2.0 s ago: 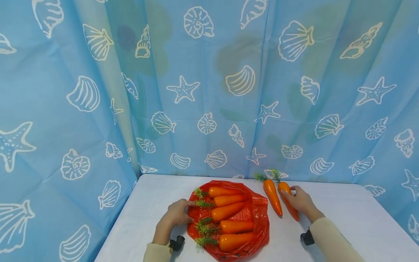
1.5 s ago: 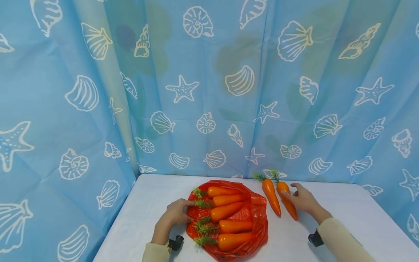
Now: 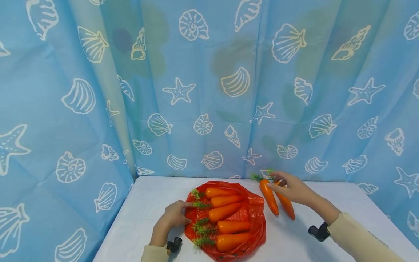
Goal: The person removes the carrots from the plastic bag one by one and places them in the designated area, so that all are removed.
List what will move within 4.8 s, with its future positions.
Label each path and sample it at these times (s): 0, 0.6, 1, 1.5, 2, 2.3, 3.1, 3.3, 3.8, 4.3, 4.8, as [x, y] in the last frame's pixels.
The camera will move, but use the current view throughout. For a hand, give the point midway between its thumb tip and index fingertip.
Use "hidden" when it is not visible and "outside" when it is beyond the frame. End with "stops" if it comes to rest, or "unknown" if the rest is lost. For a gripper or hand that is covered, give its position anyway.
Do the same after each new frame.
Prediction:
right hand: [268, 180] [256, 186] [251, 193] [244, 200] [239, 207] [237, 211] [231, 225] [231, 227] [230, 232] stops

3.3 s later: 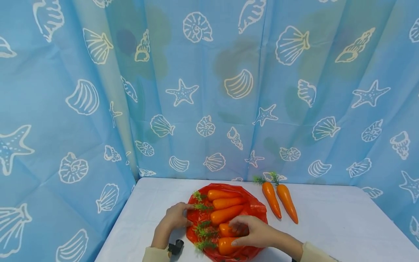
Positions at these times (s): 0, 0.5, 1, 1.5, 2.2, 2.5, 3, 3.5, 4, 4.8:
orange carrot with green leaves: [232, 245] [232, 244] [232, 244] [232, 245] [233, 249] [233, 244] [234, 228] [236, 220] [239, 217] [240, 215]
right hand: [233, 230] [232, 235] [232, 236] [232, 236] [232, 246] [231, 241] [231, 223] [233, 216] [236, 215] [238, 213]

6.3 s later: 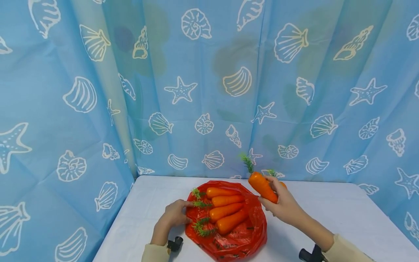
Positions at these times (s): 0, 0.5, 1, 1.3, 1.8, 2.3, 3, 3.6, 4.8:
orange carrot with green leaves: [264, 188] [282, 186] [282, 188] [280, 188] [285, 189] [296, 190] [301, 191] [302, 192] [300, 196]
right hand: [261, 186] [274, 176] [275, 177] [274, 180] [277, 180] [288, 182] [296, 183] [299, 184] [298, 189]

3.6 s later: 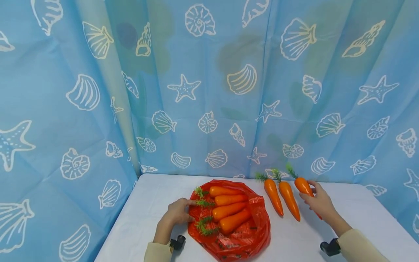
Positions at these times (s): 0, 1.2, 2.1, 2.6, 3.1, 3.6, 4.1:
orange carrot with green leaves: [307, 193] [304, 197] [303, 200] stops
right hand: [303, 185] [303, 189] [302, 194] [303, 194] [304, 196] [305, 195] [307, 189]

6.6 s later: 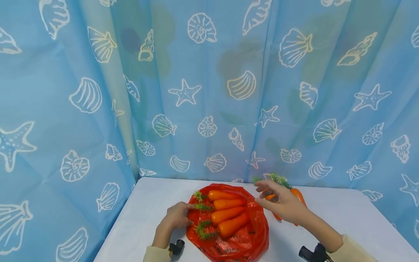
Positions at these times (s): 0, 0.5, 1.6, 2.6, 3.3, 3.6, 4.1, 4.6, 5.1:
right hand: [256, 190] [244, 197] [228, 209] [228, 205] [230, 204] [230, 207] [231, 209] [231, 214] [228, 223]

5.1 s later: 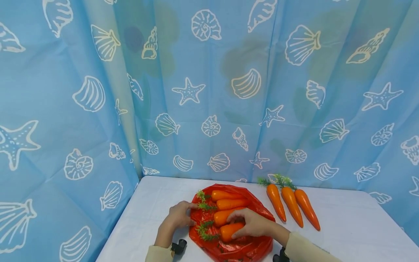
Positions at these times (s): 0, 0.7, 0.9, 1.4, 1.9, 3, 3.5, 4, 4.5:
orange carrot with green leaves: [234, 231] [233, 237] [233, 239] [229, 239] [226, 229] [234, 201] [243, 193] [257, 193] [269, 192]
right hand: [231, 224] [227, 233] [226, 236] [221, 233] [219, 223] [229, 194] [239, 187] [252, 185] [262, 186]

